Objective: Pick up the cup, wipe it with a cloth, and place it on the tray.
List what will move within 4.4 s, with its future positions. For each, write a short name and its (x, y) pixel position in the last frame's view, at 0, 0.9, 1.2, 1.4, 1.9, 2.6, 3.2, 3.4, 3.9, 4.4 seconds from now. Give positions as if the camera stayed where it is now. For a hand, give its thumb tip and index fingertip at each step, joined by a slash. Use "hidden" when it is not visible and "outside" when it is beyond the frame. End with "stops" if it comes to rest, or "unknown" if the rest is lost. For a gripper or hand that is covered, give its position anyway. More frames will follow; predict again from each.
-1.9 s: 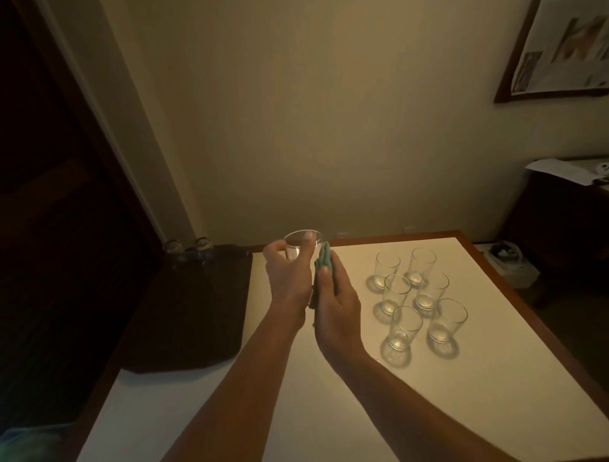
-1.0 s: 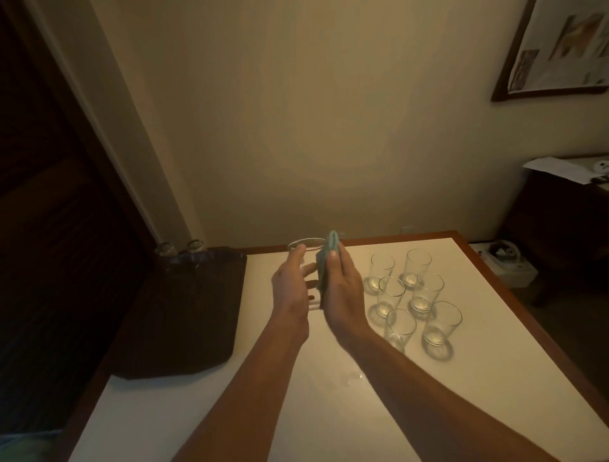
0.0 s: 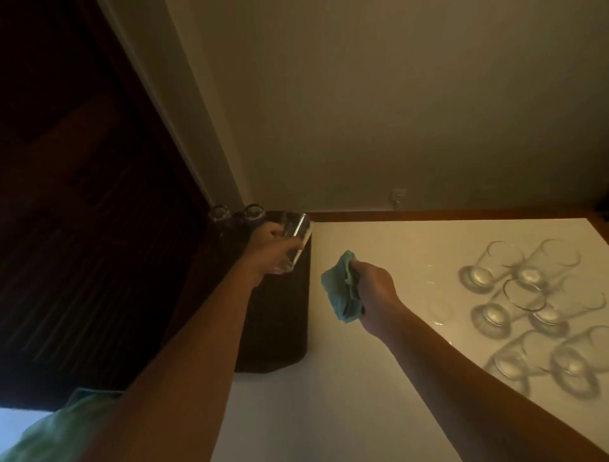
teal cloth: (343, 288) (350, 298) (385, 317) (429, 349) (585, 456) (586, 332) (587, 322) (579, 298) (574, 318) (590, 293)
clear drinking glass: (292, 240) (295, 224) stops
clear drinking glass: (526, 355) (526, 355) (526, 355) (526, 355) (528, 352) (521, 340) (512, 299) (529, 314) (500, 284) (528, 295)
left hand: (302, 243)/(289, 232) (292, 233)/(301, 213) (338, 236)/(337, 209) (410, 284)/(406, 258) (571, 378)/(535, 339) (545, 304)/(536, 318) (558, 262)/(497, 263) (584, 284)/(522, 276) (547, 254)/(473, 248) (534, 261)/(504, 256)
right hand: (352, 265)/(342, 272) (359, 282)/(347, 285) (395, 302)/(383, 306) (441, 331)/(426, 336) (597, 429)/(573, 435) outside/(592, 300) outside/(589, 287) outside/(586, 259) (602, 330)/(570, 284) outside/(599, 258)

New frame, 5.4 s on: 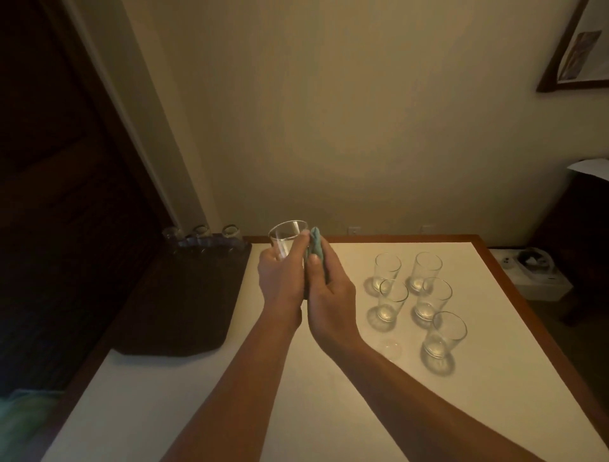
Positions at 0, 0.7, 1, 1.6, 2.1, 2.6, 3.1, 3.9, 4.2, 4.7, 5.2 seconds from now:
teal cloth: (314, 248) (216, 276) (200, 280) (205, 291) (226, 294) (354, 333) (408, 341) (289, 285) (279, 282) (269, 290) (321, 245)
clear drinking glass: (290, 248) (172, 263) (157, 253) (159, 262) stops
clear drinking glass: (390, 301) (390, 301) (390, 301) (390, 301) (390, 301) (390, 301) (389, 304) (287, 270) (276, 281) (282, 273) (305, 265)
left hand: (306, 229)/(298, 239) (179, 254)/(167, 260) (162, 258)/(152, 248) (167, 267)/(164, 251) (202, 252)/(197, 240) (355, 306)/(353, 291) (401, 293)/(388, 286) (277, 234)/(289, 258) (263, 247)/(267, 255) (252, 249)/(264, 257) (282, 237)/(303, 249)
right hand: (315, 254)/(317, 231) (226, 260)/(218, 265) (210, 265)/(203, 270) (215, 276)/(208, 279) (236, 282)/(227, 284) (364, 318)/(355, 320) (422, 324)/(410, 323) (283, 294)/(302, 267) (275, 286)/(292, 259) (264, 298)/(288, 267) (321, 249)/(332, 227)

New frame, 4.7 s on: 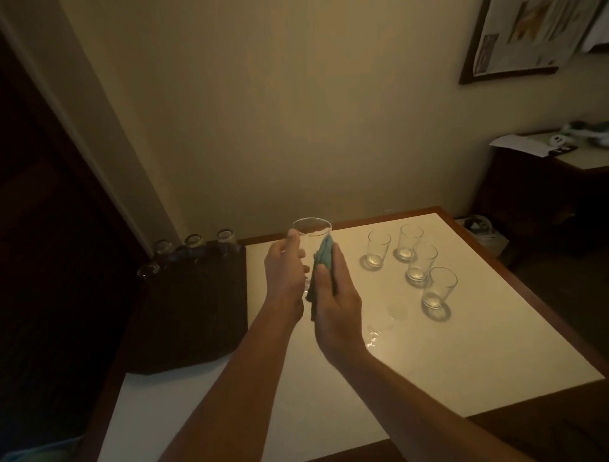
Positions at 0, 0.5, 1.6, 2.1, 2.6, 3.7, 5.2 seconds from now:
teal cloth: (322, 259) (350, 217) (380, 213) (381, 215) (367, 236) (242, 288) (396, 296)
clear drinking glass: (311, 252) (330, 242) (354, 218) (361, 231) (343, 235) (187, 260) (188, 271)
left hand: (295, 229)/(299, 237) (318, 214)/(330, 225) (351, 196)/(351, 203) (366, 206)/(355, 213) (365, 215)/(356, 232) (191, 264)/(179, 253) (378, 259)/(359, 246)
right hand: (322, 264)/(331, 238) (354, 219)/(354, 202) (388, 212)/(384, 193) (390, 209)/(385, 196) (373, 235)/(364, 222) (244, 272)/(238, 283) (401, 282)/(393, 288)

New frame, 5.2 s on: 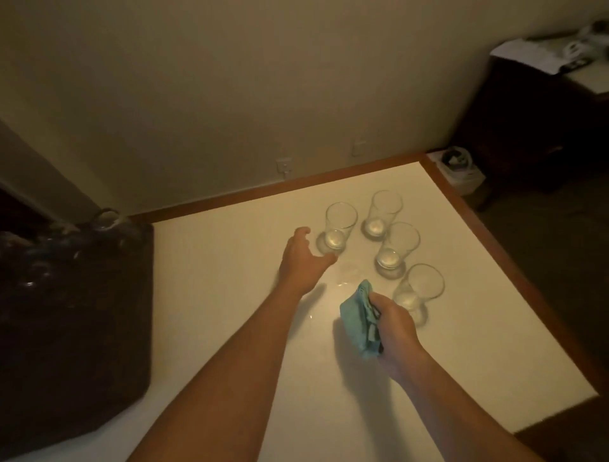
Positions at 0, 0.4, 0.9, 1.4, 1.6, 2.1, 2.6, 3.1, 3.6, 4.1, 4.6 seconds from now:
teal cloth: (361, 319) (379, 308) (294, 213) (146, 275) (166, 259) (222, 244) (250, 277) (306, 240) (306, 269) (309, 295) (308, 253)
clear drinking glass: (339, 226) (339, 224) (278, 241) (157, 264) (165, 293) (200, 256) (219, 248) (278, 275) (266, 267) (267, 273) (283, 284)
left hand: (338, 256)/(312, 231) (361, 225)/(333, 212) (279, 207)/(296, 215) (105, 233)/(152, 240) (99, 268)/(156, 264) (170, 211)/(182, 214) (205, 214)/(202, 220) (262, 232)/(270, 235) (283, 234)/(241, 235) (288, 240)/(227, 231) (264, 253)/(266, 244)
right hand: (369, 296)/(357, 306) (384, 286)/(374, 293) (300, 224)/(301, 189) (134, 300)/(163, 243) (159, 271)/(175, 227) (229, 241)/(236, 195) (262, 292)/(266, 225) (325, 228)/(306, 191) (322, 245)/(291, 222) (319, 267)/(289, 243) (319, 255)/(303, 220)

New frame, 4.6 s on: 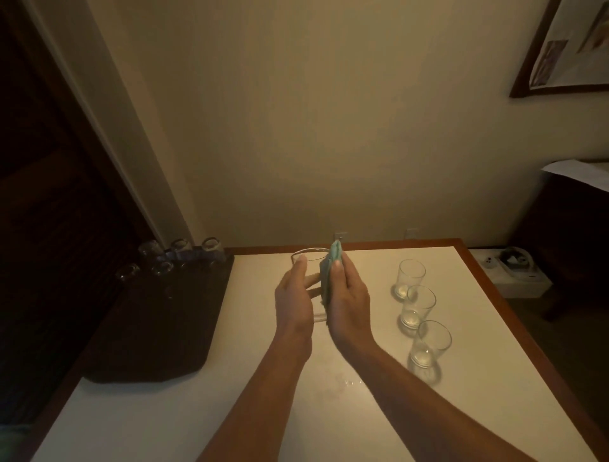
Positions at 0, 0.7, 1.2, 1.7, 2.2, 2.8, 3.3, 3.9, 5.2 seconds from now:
teal cloth: (330, 265) (263, 333) (225, 313) (242, 327) (249, 329) (377, 392) (466, 412) (360, 288) (291, 256)
clear drinking glass: (313, 284) (231, 292) (177, 283) (196, 280) (203, 277) stops
clear drinking glass: (429, 344) (429, 344) (429, 344) (429, 344) (429, 344) (429, 344) (428, 344) (349, 309) (279, 258)
left hand: (306, 257)/(308, 259) (246, 277)/(227, 277) (189, 281)/(179, 275) (197, 285)/(205, 271) (210, 283)/(214, 255) (349, 354)/(347, 349) (445, 361)/(424, 328) (346, 284)/(363, 293) (278, 230)/(267, 241)
right hand: (335, 264)/(332, 248) (265, 316)/(255, 321) (232, 292)/(226, 303) (249, 306)/(244, 320) (258, 311)/(250, 318) (386, 372)/(376, 381) (479, 392)/(463, 398) (364, 298)/(364, 279) (291, 258)/(297, 239)

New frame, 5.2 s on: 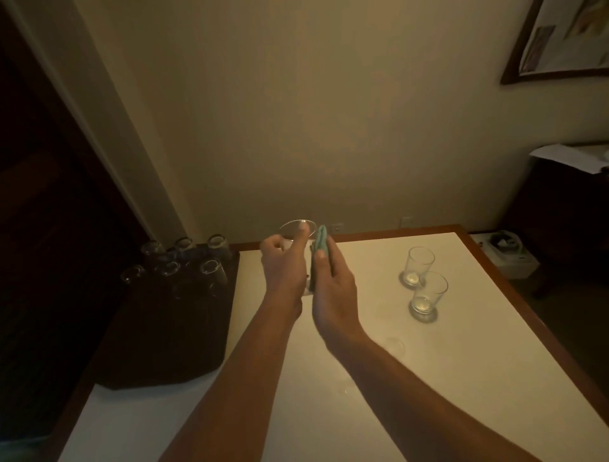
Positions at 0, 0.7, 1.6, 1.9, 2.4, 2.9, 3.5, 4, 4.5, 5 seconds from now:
teal cloth: (319, 248) (332, 254) (342, 247) (334, 255) (346, 241) (345, 237) (359, 237) (283, 328) (189, 323) (180, 332)
clear drinking glass: (300, 251) (306, 257) (320, 263) (311, 252) (326, 261) (318, 242) (332, 253) (247, 287) (147, 315) (129, 327)
left hand: (304, 222)/(289, 234) (321, 230)/(305, 245) (322, 234)/(316, 243) (320, 224)/(313, 241) (330, 230)/(330, 241) (333, 211)/(310, 224) (357, 233)/(332, 237) (271, 270)/(233, 271) (146, 322)/(125, 309) (128, 330)/(127, 308)
right hand: (322, 250)/(323, 231) (337, 254)/(334, 237) (347, 248)/(345, 232) (338, 254)/(334, 237) (357, 231)/(342, 224) (352, 237)/(343, 223) (368, 239)/(347, 236) (285, 305)/(269, 313) (191, 297)/(188, 310) (185, 309)/(179, 321)

